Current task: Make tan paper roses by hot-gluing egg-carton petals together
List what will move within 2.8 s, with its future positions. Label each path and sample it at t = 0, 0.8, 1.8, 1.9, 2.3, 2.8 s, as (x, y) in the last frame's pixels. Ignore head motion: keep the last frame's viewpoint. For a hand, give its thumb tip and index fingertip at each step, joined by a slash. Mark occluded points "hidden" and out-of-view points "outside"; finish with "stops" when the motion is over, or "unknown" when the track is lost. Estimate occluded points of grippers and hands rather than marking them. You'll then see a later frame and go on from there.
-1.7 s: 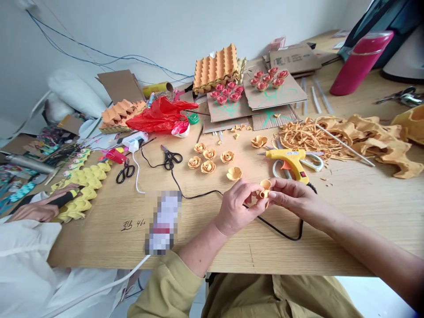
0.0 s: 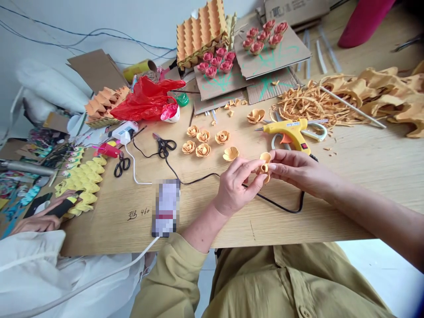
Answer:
tan paper rose: (265, 165) (262, 172) (253, 171) stops
left hand: (264, 173)/(265, 163) (260, 173)/(261, 169) (250, 175)/(254, 170) stops
right hand: (267, 166)/(266, 168) (266, 166)/(262, 172) (261, 171)/(256, 171) (260, 171)/(256, 171) (257, 172)/(255, 172) (283, 149)/(284, 140)

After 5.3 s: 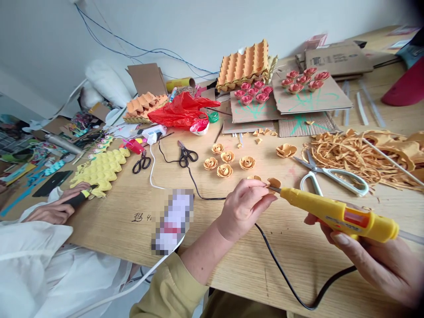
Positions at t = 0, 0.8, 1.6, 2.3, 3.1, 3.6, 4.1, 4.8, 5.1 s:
tan paper rose: (270, 185) (271, 186) (272, 187) (268, 189) (270, 198) (271, 205) (272, 209) (282, 215) (278, 212)
yellow hot glue gun: (335, 215) (336, 216) (335, 218) (326, 222) (364, 183) (380, 167) (339, 175) (334, 180) (334, 180)
left hand: (275, 200)/(273, 194) (277, 199)/(273, 195) (275, 198)/(272, 197) (273, 194)/(271, 185) (274, 202)/(272, 201) (272, 208)/(271, 208) (273, 214)/(272, 215) (288, 221)/(282, 219) (283, 218)/(279, 215)
right hand: (328, 237)/(313, 221) (327, 239)/(314, 222) (329, 237)/(315, 217) (327, 235)/(314, 214) (369, 192)/(339, 192) (365, 181)/(370, 181) (339, 186)/(347, 187) (319, 219)/(308, 222) unknown

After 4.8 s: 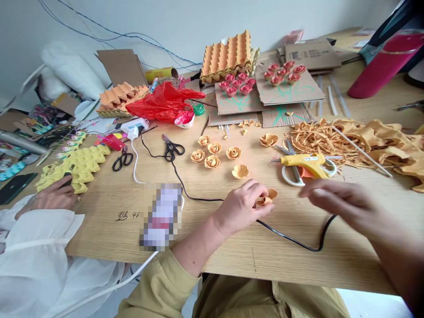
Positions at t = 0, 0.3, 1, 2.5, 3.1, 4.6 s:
left hand: (271, 203)/(265, 202) (267, 201)/(263, 199) (256, 209)/(266, 200) (262, 213)/(265, 208) stops

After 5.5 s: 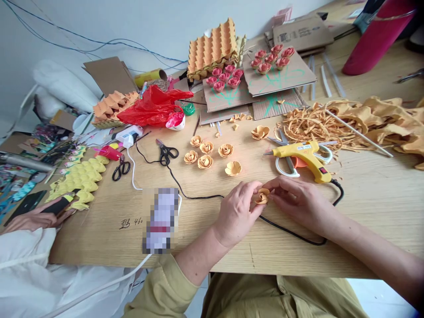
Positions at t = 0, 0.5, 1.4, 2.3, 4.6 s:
tan paper rose: (262, 196) (260, 196) (264, 196) (260, 192) (244, 180)
left hand: (262, 202)/(264, 188) (264, 203)/(263, 191) (273, 207)/(265, 193) (268, 201)/(265, 187) (253, 186)/(246, 177)
right hand: (270, 194)/(264, 194) (266, 202)/(262, 195) (273, 199)/(267, 195) (272, 195)/(263, 188) unknown

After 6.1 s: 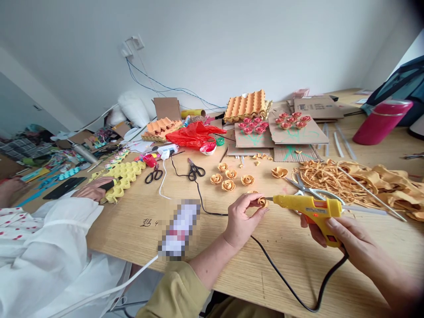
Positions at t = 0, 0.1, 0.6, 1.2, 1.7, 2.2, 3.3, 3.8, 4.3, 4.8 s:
right hand: (322, 218)/(306, 227) (322, 218)/(307, 227) (321, 220)/(306, 228) (321, 221)/(307, 229) (317, 222)/(308, 229) (327, 219)/(308, 227) (326, 219)/(307, 227) (318, 229)/(306, 232) (323, 218)/(310, 224) unknown

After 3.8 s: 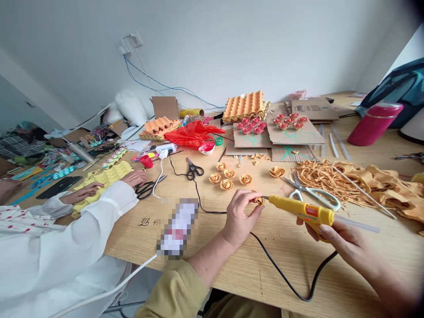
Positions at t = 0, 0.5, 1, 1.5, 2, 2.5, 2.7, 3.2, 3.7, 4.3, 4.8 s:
tan paper rose: (258, 201) (259, 200) (262, 203) (268, 217) (278, 223) (280, 224) stops
yellow hot glue gun: (308, 212) (312, 205) (308, 200) (305, 197) stops
left hand: (262, 204)/(262, 196) (262, 204)/(260, 195) (264, 207)/(263, 199) (271, 222)/(272, 215) (282, 228)/(281, 221) (286, 230)/(282, 223) (286, 231)/(282, 223) (289, 233)/(282, 225) (288, 236)/(282, 229) (287, 233)/(285, 227) (285, 231)/(286, 224)
right hand: (314, 226)/(303, 229) (319, 216)/(307, 221) unknown

